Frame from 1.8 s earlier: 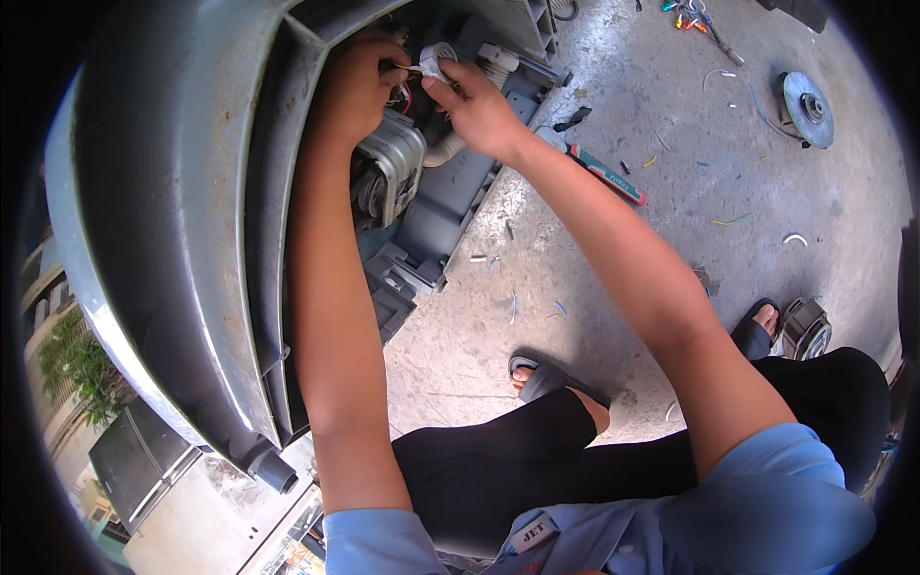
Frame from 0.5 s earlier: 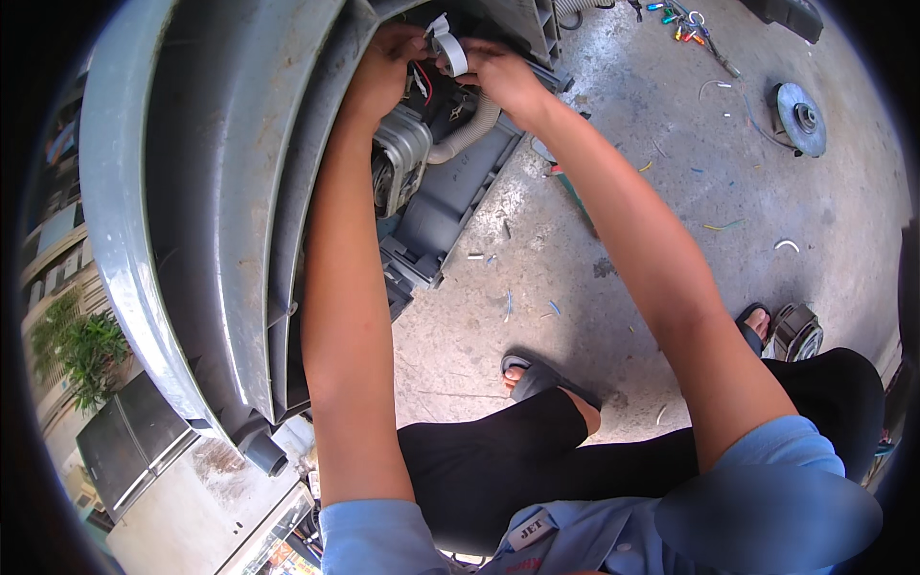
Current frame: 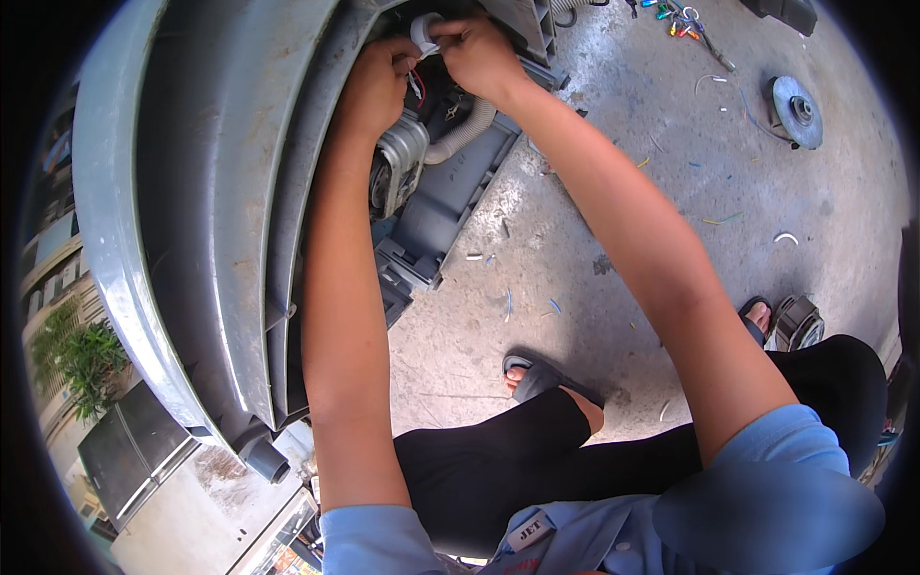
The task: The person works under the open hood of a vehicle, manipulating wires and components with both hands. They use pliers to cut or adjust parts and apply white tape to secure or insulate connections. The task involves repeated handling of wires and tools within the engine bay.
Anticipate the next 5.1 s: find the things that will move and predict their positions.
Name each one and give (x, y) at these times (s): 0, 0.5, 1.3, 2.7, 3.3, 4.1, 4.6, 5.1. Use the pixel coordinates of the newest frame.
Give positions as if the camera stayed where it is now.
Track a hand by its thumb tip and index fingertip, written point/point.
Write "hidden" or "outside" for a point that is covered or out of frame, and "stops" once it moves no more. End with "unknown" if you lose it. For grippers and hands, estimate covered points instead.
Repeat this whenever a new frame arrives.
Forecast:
white tape roll: (427, 32) (413, 18) (434, 66) (426, 42) (403, 19) (397, 23) (415, 19) (441, 44)
left hand: (411, 58)/(417, 50) (414, 51)/(409, 44) (429, 41)/(428, 41) (405, 44)/(405, 37) (420, 56)/(423, 48) (422, 45)/(426, 34) (415, 50)/(419, 36) (399, 35)/(403, 23)
right hand: (437, 40)/(425, 31) (429, 47)/(416, 35) (434, 71)/(428, 70) (421, 62)/(428, 60) (452, 48)/(411, 19) (412, 38)/(407, 20) (414, 36)/(402, 20) (464, 58)/(434, 48)

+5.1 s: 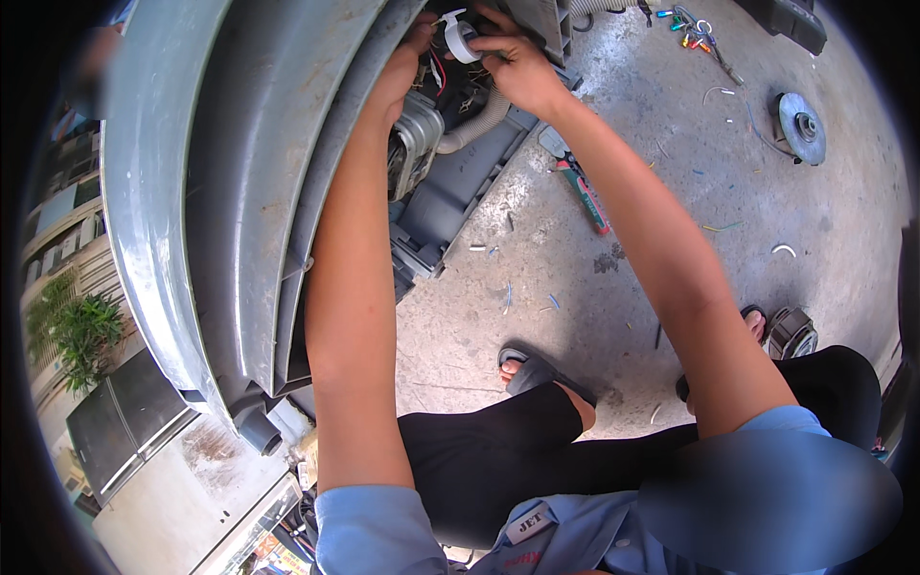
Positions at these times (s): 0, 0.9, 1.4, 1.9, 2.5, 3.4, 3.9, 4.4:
white tape roll: (461, 40) (457, 60) hidden hidden hidden hidden hidden hidden
left hand: (422, 28)/(426, 18) (437, 73)/(454, 70) (448, 74)/(463, 69) (473, 72)/(483, 66) (470, 58)/(493, 52) (456, 63)/(473, 62) (457, 69)/(475, 69) (467, 60)/(472, 61)
right hand: (482, 55)/(454, 43) (469, 57)/(471, 42) (488, 69)/(470, 55) (483, 65)/(473, 48) (469, 34)/(469, 22) (482, 64)/(479, 54) (467, 35)/(463, 17) (448, 25)/(445, 12)

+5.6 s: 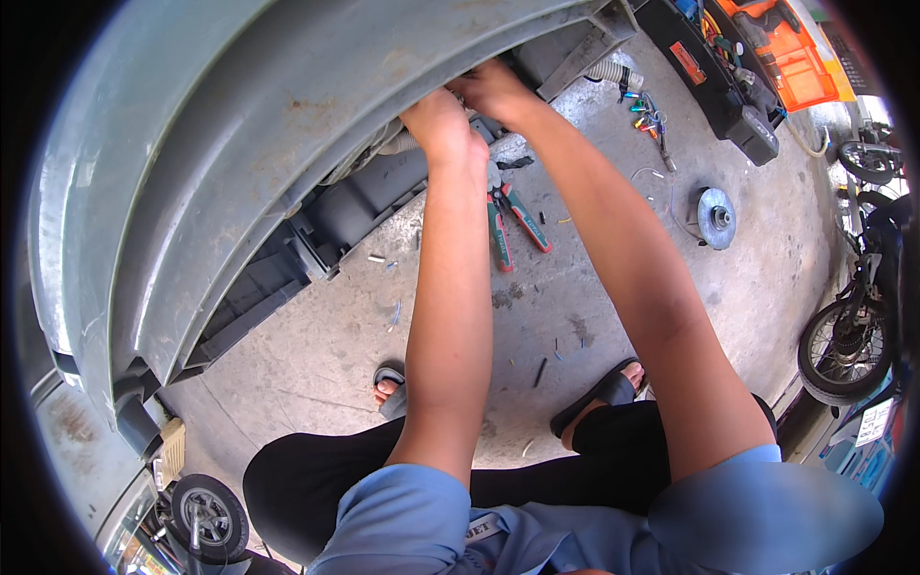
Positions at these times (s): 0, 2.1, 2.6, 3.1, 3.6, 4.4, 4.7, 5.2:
white tape roll: hidden (478, 185) (489, 163) hidden hidden hidden hidden (459, 76)
bundle of electrical wires: hidden hidden (433, 63) (425, 40) (407, 55) (433, 73) (446, 63) (436, 72)
left hand: (420, 67)/(435, 64) (442, 74)/(451, 75) (463, 72)/(443, 70) (417, 43)/(416, 61) (393, 33)/(379, 45) (431, 66)/(449, 58) (436, 60)/(439, 54) (457, 39)/(451, 47)
right hand: (433, 77)/(430, 49) (440, 175)/(463, 186) (496, 137)/(481, 157) (465, 120)/(454, 130) (435, 87)/(420, 86) (437, 82)/(439, 78) (466, 55)/(453, 69) (460, 82)/(465, 75)

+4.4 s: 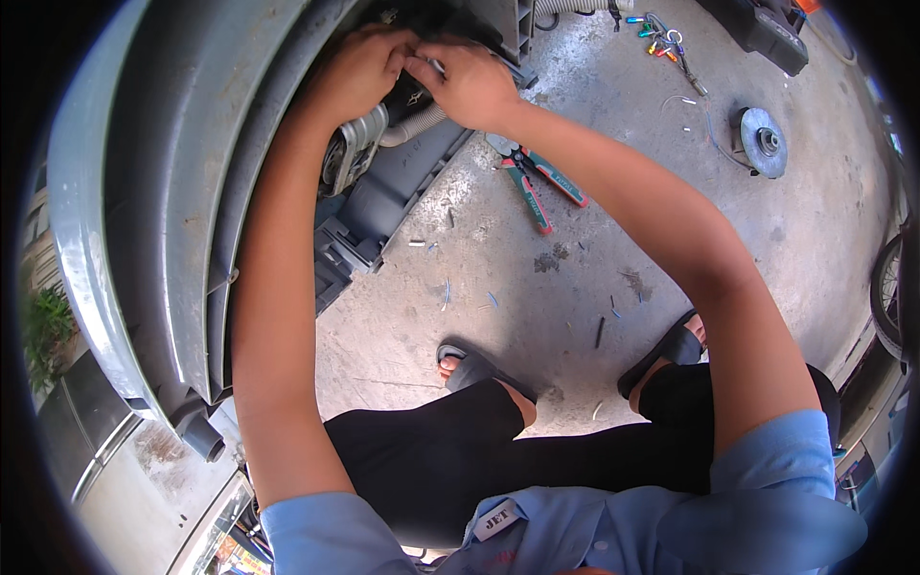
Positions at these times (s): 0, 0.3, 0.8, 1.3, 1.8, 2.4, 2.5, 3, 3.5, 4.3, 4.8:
white tape roll: hidden hidden (436, 48) (429, 44) (426, 31) (430, 35) (431, 36) (424, 50) (447, 60) (422, 56) (427, 39)
left hand: (402, 49)/(418, 34) (407, 40)/(410, 33) (416, 15)/(415, 23) (409, 12)/(409, 17) (402, 10)/(401, 18) (417, 18)/(421, 17) (421, 25)/(421, 19) (401, 13)/(396, 11) (423, 18)/(412, 13) (415, 18)/(412, 13) (414, 19)/(417, 15)
right hand: (413, 62)/(419, 56) (432, 27)/(429, 43) (437, 54)/(444, 45) (452, 34)/(427, 39) (431, 42)/(438, 37) (418, 55)/(433, 39) (418, 52)/(432, 37) (418, 65)/(428, 53) (465, 51)/(454, 44) (431, 46)/(414, 38) (439, 27)/(427, 23)

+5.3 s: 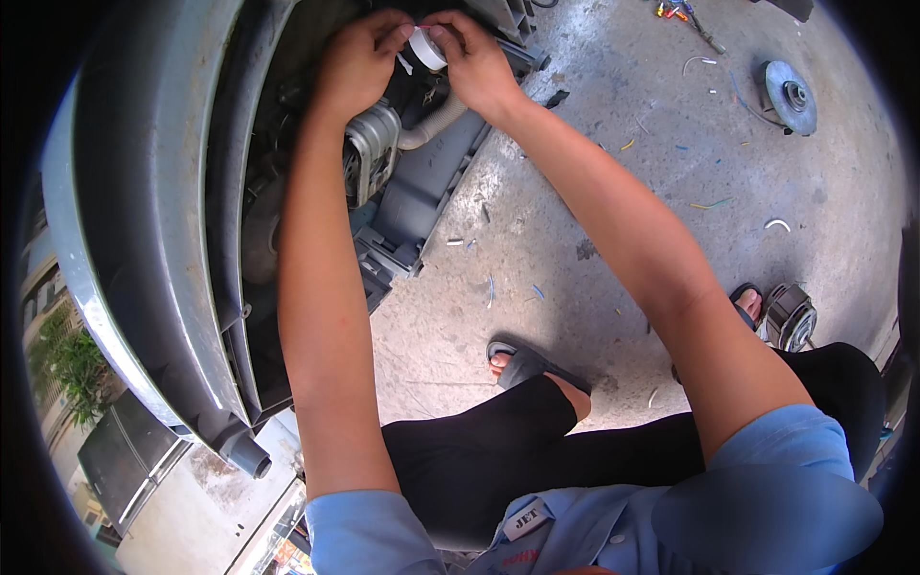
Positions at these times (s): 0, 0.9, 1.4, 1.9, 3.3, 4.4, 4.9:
white tape roll: (428, 47) (415, 17) (425, 40) (426, 9) (418, 18) (417, 31) (374, 43)
bundle of electrical wires: (404, 55) (395, 57) (406, 52) (409, 52) (396, 60) (399, 68) (382, 69)
left hand: (413, 27)/(410, 24) (382, 30)/(377, 25) (405, 28)/(401, 21) (412, 34)/(412, 33) (382, 19)/(392, 2) (397, 61)/(397, 57) (367, 25)/(357, 12)
right hand: (434, 31)/(427, 25) (442, 3)/(416, 12) (429, 63)/(417, 42) (434, 24)/(421, 10) outside/(398, 2) (418, 22)/(402, 17) (381, 56)/(369, 50)

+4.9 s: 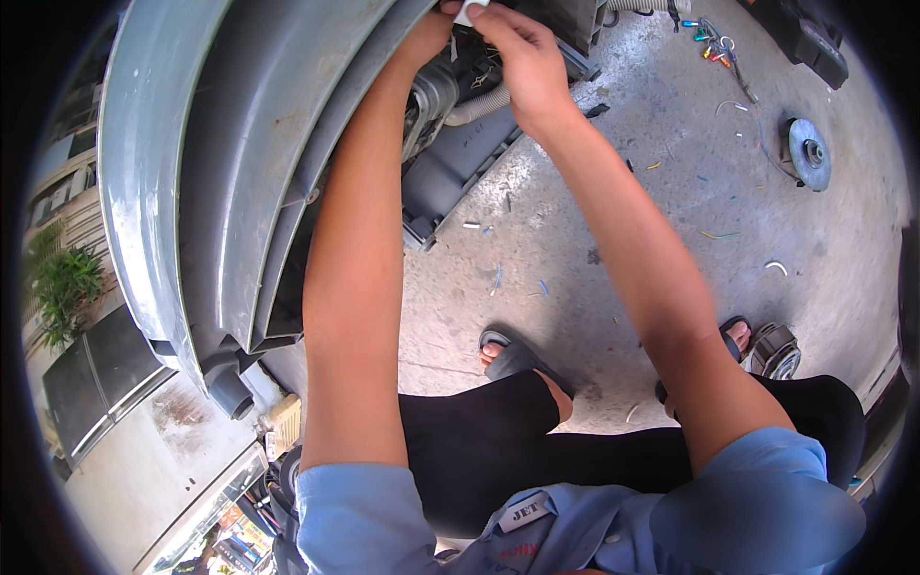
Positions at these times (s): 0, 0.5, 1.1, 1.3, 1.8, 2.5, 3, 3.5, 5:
white tape roll: (471, 10) (504, 21) (490, 16) (497, 11) (482, 11) (499, 32) hidden hidden hidden
green and red pliers: (598, 176) (598, 176) (598, 176) (598, 176) (598, 176) hidden hidden hidden (602, 153)
bundle of electrical wires: (454, 40) (463, 34) (462, 35) (465, 34) (453, 38) (479, 29) (490, 17) outside (474, 24)
left hand: outside outside outside outside/(479, 1) outside (475, 15)/(478, 6) (489, 10)/(481, 9) outside outside
right hand: (476, 23)/(463, 16) (510, 36)/(504, 18) (502, 30)/(481, 7) (509, 31)/(492, 1) (505, 37)/(482, 8) (518, 24)/(491, 36) (504, 14)/(512, 9) (500, 5)/(503, 4) (589, 200)/(609, 158)

